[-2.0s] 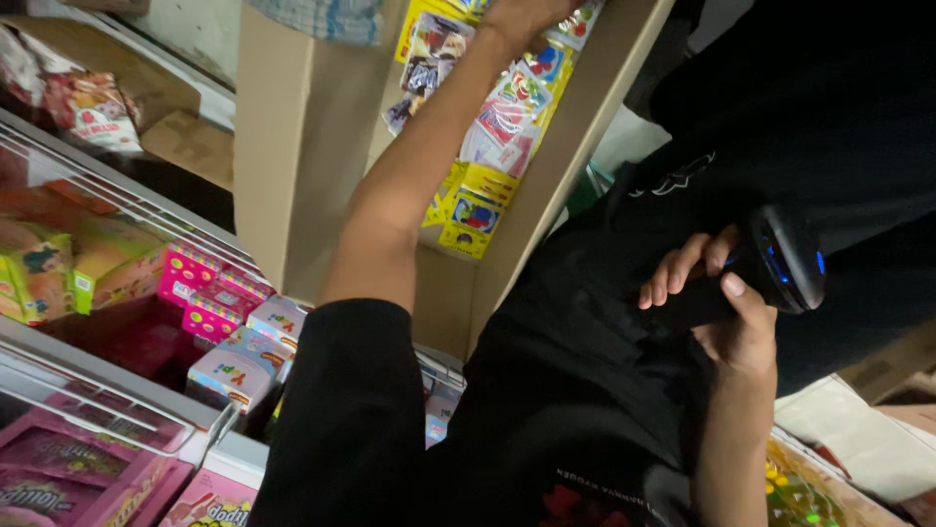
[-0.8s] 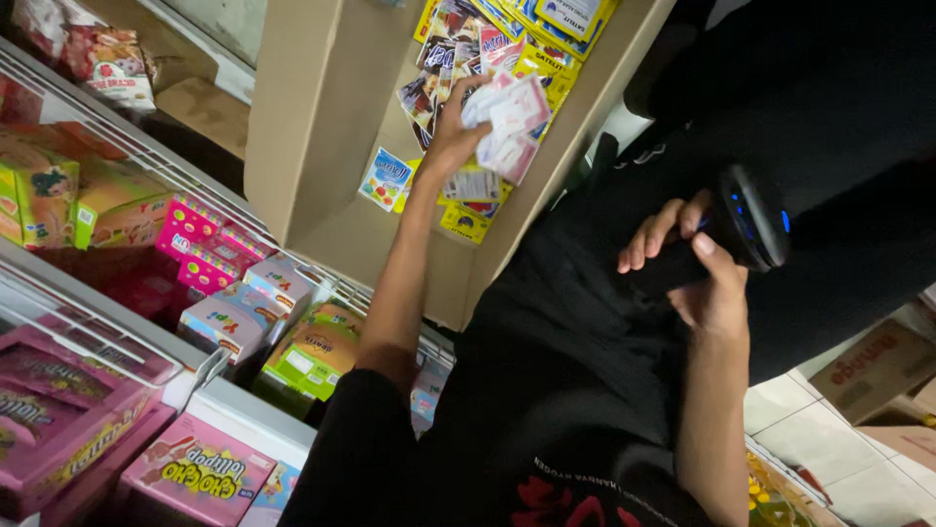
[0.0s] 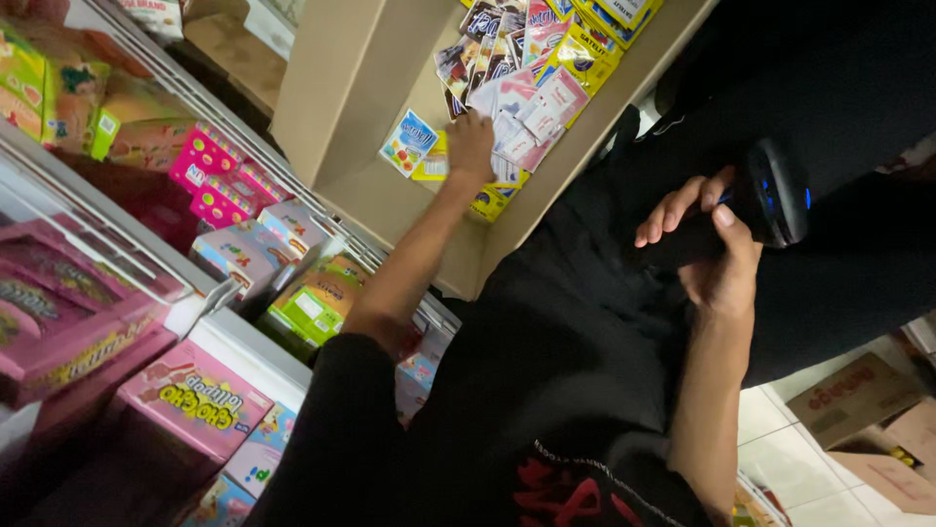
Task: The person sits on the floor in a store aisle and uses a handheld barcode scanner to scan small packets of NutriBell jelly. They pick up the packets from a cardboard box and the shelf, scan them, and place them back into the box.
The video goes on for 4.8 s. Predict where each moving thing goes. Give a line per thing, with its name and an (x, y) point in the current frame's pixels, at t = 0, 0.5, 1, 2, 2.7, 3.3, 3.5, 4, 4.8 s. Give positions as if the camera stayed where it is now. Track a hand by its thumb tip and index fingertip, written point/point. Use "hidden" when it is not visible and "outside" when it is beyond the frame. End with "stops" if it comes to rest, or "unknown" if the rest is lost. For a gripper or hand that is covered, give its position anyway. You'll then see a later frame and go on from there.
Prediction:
black handheld barcode scanner: (756, 205) (750, 214) (729, 222) (714, 199) (651, 190) (678, 148) hidden hidden hidden
left hand: (488, 169)/(482, 124) (492, 151)/(468, 80) (497, 133)/(490, 109) (524, 141)/(527, 104) (618, 75)/(632, 32) unknown
right hand: (722, 213)/(706, 213) (717, 220)/(701, 219) (698, 226)/(684, 227) (681, 207)/(666, 210) (619, 204)/(598, 220) (627, 155)/(613, 154) unknown

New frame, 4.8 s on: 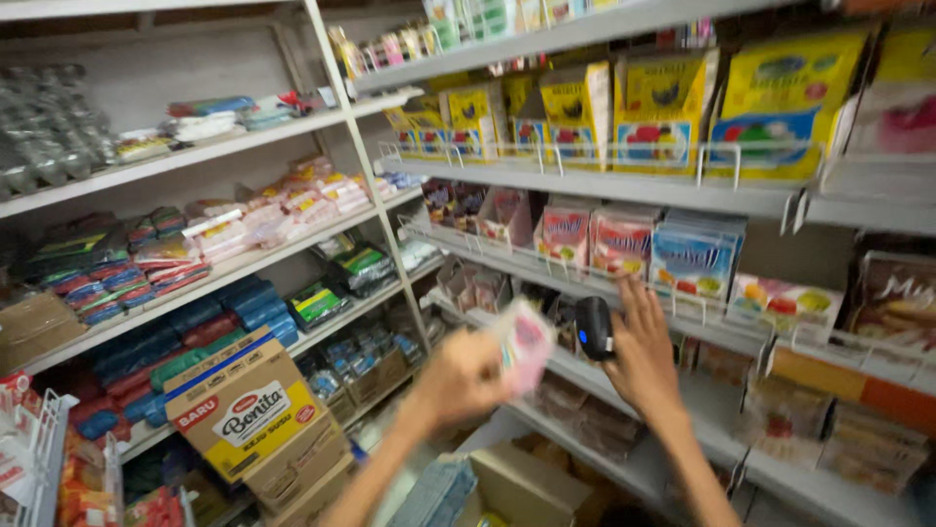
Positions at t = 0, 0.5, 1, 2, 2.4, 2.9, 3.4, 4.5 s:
black handheld barcode scanner: (594, 328) outside outside outside outside outside outside outside
pink jelly display carton: (521, 348) outside outside outside outside outside outside outside
brown jelly display carton: outside outside outside outside outside outside outside (888, 521)
left hand: (518, 384)/(514, 354) outside outside outside outside outside outside outside
right hand: (614, 363)/(617, 312) outside outside outside outside outside outside outside

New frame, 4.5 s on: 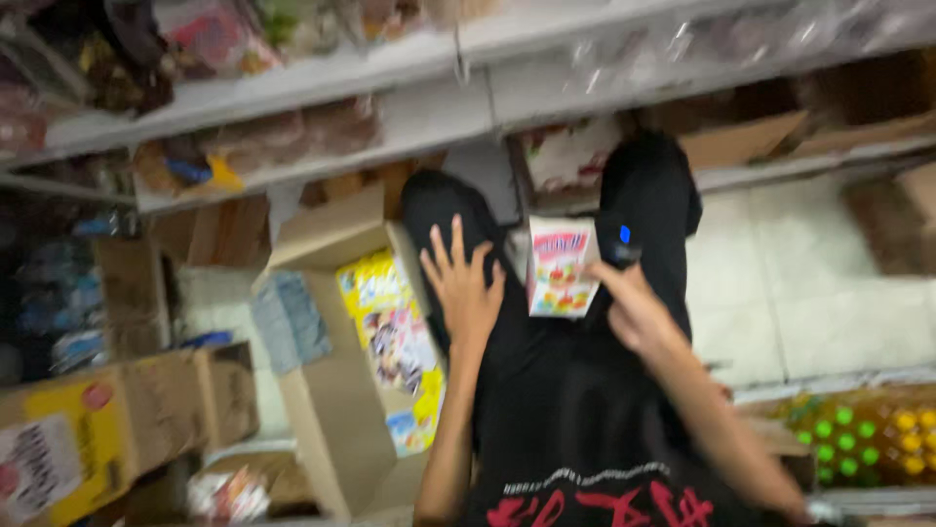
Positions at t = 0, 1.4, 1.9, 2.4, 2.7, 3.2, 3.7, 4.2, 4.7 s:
black handheld barcode scanner: (620, 239) (761, 240) (591, 235) (570, 263) (587, 261) (584, 323) (410, 357) (393, 373) (434, 339)
bunch of pink jelly packets: (418, 343) (418, 343) (418, 343) (418, 343) (418, 343) (418, 343) (418, 343) (315, 360) (226, 304)
pink jelly display carton: (562, 266) (684, 260) (540, 286) (501, 272) (505, 271) (469, 251) stops
left hand: (494, 263)/(485, 244) (503, 275)/(501, 261) (518, 329)/(465, 269) (510, 293)/(462, 264) (512, 298)/(464, 283) (433, 317)/(393, 304) (416, 326)/(381, 327) (399, 335)/(393, 334) (343, 322)/(333, 315)
right hand: (584, 273)/(590, 241) (723, 261)/(705, 227) (565, 271)/(565, 241) (523, 302)/(537, 276) (518, 289)/(536, 255) (523, 339)/(530, 299) (408, 392)/(428, 383) (392, 408)/(412, 398) (423, 377)/(432, 361)

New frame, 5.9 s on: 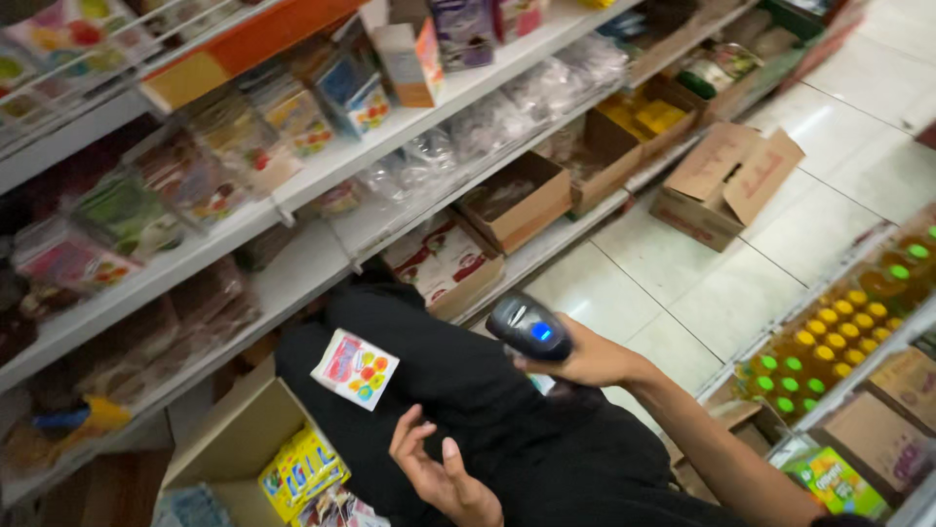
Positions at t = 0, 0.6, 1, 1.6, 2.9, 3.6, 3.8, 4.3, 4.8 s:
black handheld barcode scanner: (529, 328) (505, 379) (490, 428) (495, 430) (501, 429) (508, 371) (471, 348) (419, 348) (407, 381)
bunch of pink jelly packets: (541, 379) (465, 421) (426, 421) (454, 401) (429, 391) (435, 411) (399, 412) (300, 392) (313, 385)
pink jelly display carton: (354, 369) (354, 369) (354, 369) (354, 369) (354, 369) (354, 369) (354, 369) (366, 396) (360, 398)
left hand: (450, 440)/(433, 425) (484, 440)/(450, 429) (445, 435)/(409, 403) (485, 433)/(443, 394) (480, 409)/(420, 369) (487, 451)/(417, 375) (452, 447)/(395, 393) (317, 374)/(304, 355) (339, 375)/(321, 348)
right hand: (522, 368)/(510, 335) (481, 422)/(481, 419) (489, 471)/(518, 469) (493, 469)/(506, 461) (492, 473)/(519, 467) (483, 418)/(498, 397) (446, 402)/(457, 381) (390, 383)/(398, 354) (390, 424)/(399, 372)

